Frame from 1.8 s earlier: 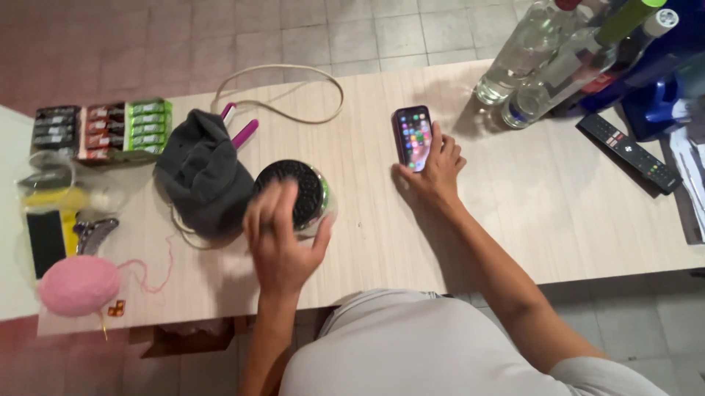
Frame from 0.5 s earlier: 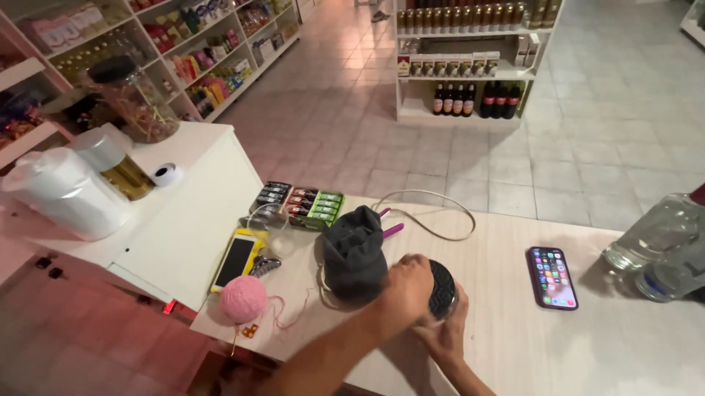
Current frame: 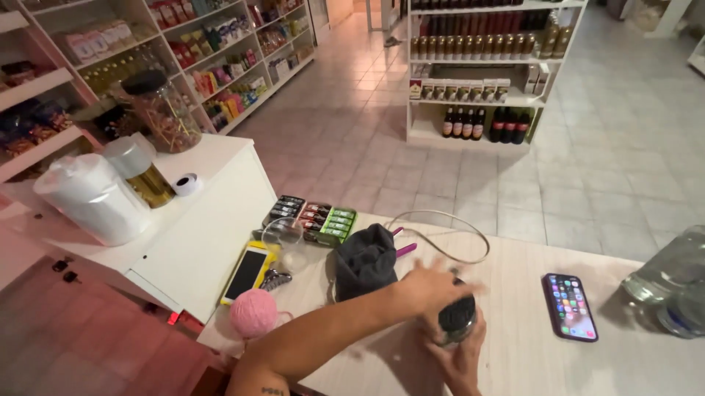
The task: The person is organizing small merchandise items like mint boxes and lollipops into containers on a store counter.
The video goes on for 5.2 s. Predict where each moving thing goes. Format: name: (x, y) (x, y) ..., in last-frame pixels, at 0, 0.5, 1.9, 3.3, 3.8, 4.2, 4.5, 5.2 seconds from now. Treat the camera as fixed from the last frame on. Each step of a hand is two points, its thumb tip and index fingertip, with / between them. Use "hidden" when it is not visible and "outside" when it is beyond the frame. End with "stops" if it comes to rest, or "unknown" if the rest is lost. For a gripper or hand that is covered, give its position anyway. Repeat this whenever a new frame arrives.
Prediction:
black round jar lid: (455, 307) (452, 299) (386, 331) (377, 334) stops
clear plastic lollipop jar: (457, 326) (452, 319) (415, 282) stops
green and pink lollipop: hidden hidden hidden (498, 271) (462, 299) stops
green and pink lollipop: hidden hidden hidden hidden hidden (485, 282) (490, 303) (477, 299)
left hand: (445, 337)/(465, 284) (478, 314)/(440, 268) (405, 333)/(383, 292) (420, 276)/(425, 272) (423, 269)/(427, 280) (469, 296)/(469, 297) (415, 266)/(415, 267) (422, 272)/(425, 280)
right hand: (427, 337)/(476, 304) (426, 339)/(461, 309) (415, 285)/(403, 280) (495, 278)/(498, 270) (465, 301)/(458, 294) (486, 295)/(488, 262) (480, 302)/(488, 295) (469, 302)/(480, 290)

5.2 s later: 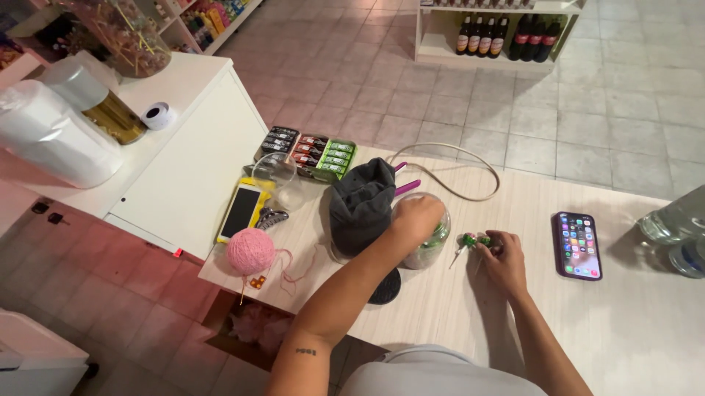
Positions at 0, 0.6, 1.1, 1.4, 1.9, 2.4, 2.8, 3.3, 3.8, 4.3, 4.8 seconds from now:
light green lollipop: hidden (435, 220) (436, 215) (435, 205) (500, 227) (505, 248) (499, 245) stops
green and pink lollipop: hidden hidden hidden hidden hidden hidden hidden (503, 230) (524, 251) (506, 245) (507, 245)
left hand: (428, 214)/(430, 222) (429, 226)/(432, 221) (430, 224)/(432, 215) (436, 216)/(431, 203) (497, 240)/(487, 219) (427, 214)/(427, 215) (426, 210)/(427, 210) (490, 262)/(490, 266) (407, 206)/(418, 210) (418, 232)/(434, 231) (425, 242)/(439, 230)
right hand: (476, 244)/(488, 232) (478, 246)/(491, 231) (479, 246)/(491, 231) (487, 243)/(499, 228) (490, 236)/(505, 215) (496, 257)/(512, 240) (488, 253)/(508, 239) (495, 230)/(493, 210) (518, 254)/(521, 239) (501, 253)/(509, 232) (497, 252)/(514, 231)

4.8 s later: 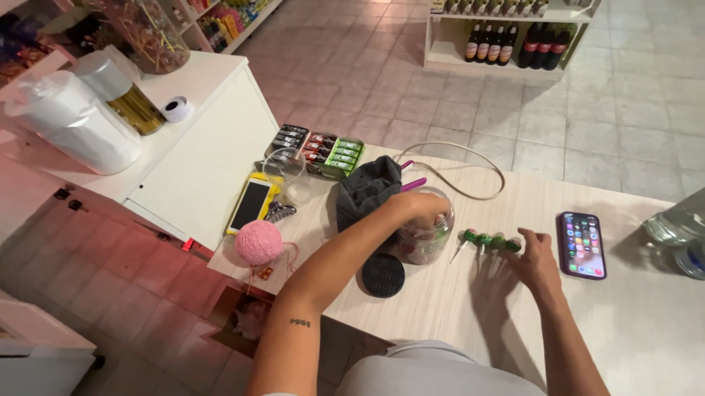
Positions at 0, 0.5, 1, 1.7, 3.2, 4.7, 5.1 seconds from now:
dark green lollipop: hidden hidden (423, 208) (479, 213) (481, 245) (473, 249) (473, 249)
light green lollipop: hidden hidden (435, 208) (482, 227) hidden hidden (503, 259)
light green lollipop: hidden hidden (450, 202) (522, 245) (508, 258) hidden (520, 262)
left hand: (431, 239)/(445, 228) (426, 238)/(439, 227) (429, 195)/(437, 197) (466, 236)/(473, 235) (476, 257)/(475, 260) (442, 236)/(413, 195) (442, 240)/(411, 200)
right hand: (503, 252)/(520, 231) (506, 245)/(514, 222) (480, 227)/(488, 207) (512, 250)/(527, 243) (500, 260)/(502, 255) (419, 225)/(413, 228) (430, 223)/(420, 224)

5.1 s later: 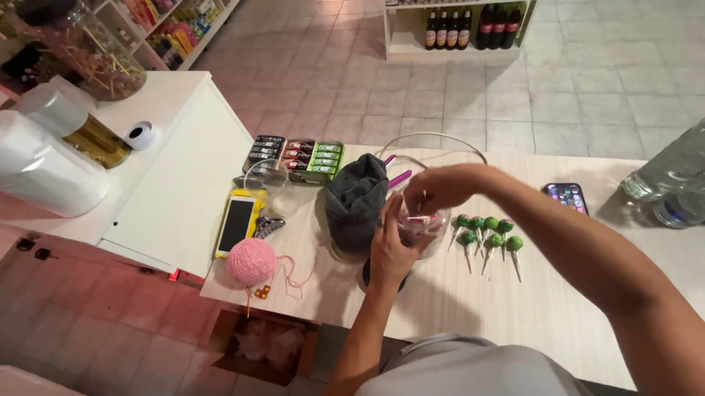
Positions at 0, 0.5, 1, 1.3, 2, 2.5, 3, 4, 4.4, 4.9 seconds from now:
green and pink lollipop: hidden (494, 211) (514, 247) (507, 250) stops
left hand: (438, 232)/(402, 197) (487, 222)/(489, 204) (483, 237)/(485, 229) (484, 243)/(484, 237) (440, 287)/(443, 281) (422, 295)/(425, 288) (420, 291)/(419, 284) (424, 270)/(418, 261) (426, 254)/(414, 245) (427, 252)/(415, 251)
right hand: (424, 216)/(414, 219) (496, 213)/(482, 204) (512, 250)/(516, 241) (504, 250)/(507, 244) (415, 225)/(404, 221) (412, 228)/(405, 223) (420, 237)/(419, 233) (425, 227)/(405, 221) (417, 241)/(403, 227) (409, 238)/(396, 236)

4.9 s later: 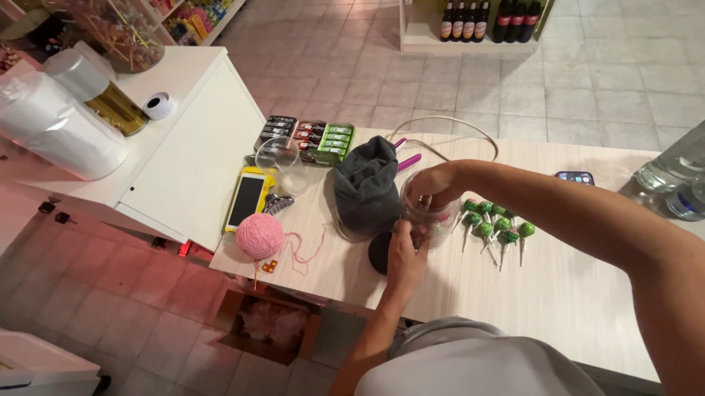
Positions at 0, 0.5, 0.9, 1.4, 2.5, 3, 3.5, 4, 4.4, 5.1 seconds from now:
clear plastic lollipop jar: (431, 211) (428, 207) (425, 196) stops
green and pink lollipop: hidden hidden (466, 172) (523, 250) (494, 230) (503, 244) stops
left hand: (431, 235)/(419, 233) (444, 235)/(405, 219) (433, 223)/(415, 218) (512, 238)/(525, 233) (486, 239)/(475, 230) (497, 238)/(491, 235) (447, 164)/(450, 166) (431, 218)/(433, 207) (420, 201)/(424, 199) (462, 184)/(468, 177)
right hand: (414, 220)/(402, 219) (413, 194)/(418, 196) (470, 179)/(461, 189) (522, 258)/(504, 248) (505, 237)/(499, 229) (503, 216)/(508, 218) (511, 211)/(520, 212) (580, 259)/(582, 262) (571, 252)/(573, 255) (515, 235)/(515, 228)

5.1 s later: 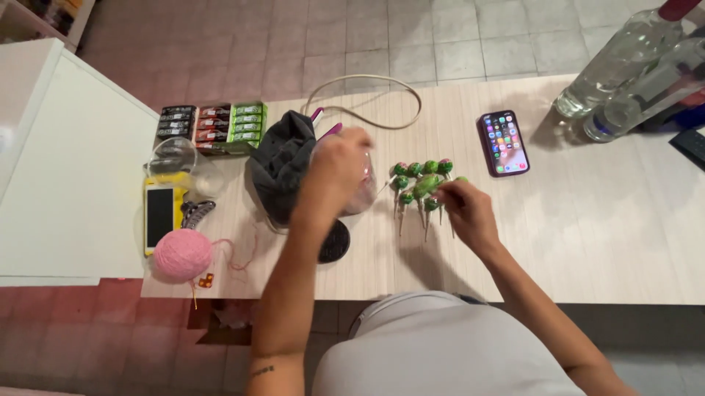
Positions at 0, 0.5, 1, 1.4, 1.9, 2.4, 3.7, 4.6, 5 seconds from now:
light green lollipop: (427, 185) (445, 186) stops
left hand: (367, 160)/(372, 150) (355, 171)/(360, 167) (345, 165)/(351, 172) (405, 191)/(397, 175) (423, 187)/(421, 172) (411, 199)/(408, 191) (423, 218)/(410, 209) stops
right hand: (437, 194)/(437, 186) (446, 184)/(450, 179) (494, 193)/(496, 188) (526, 184)/(531, 178) (486, 167)/(514, 133) (488, 164)/(516, 132) (503, 190)/(508, 170) (501, 177)/(531, 133) (496, 178)/(527, 136)

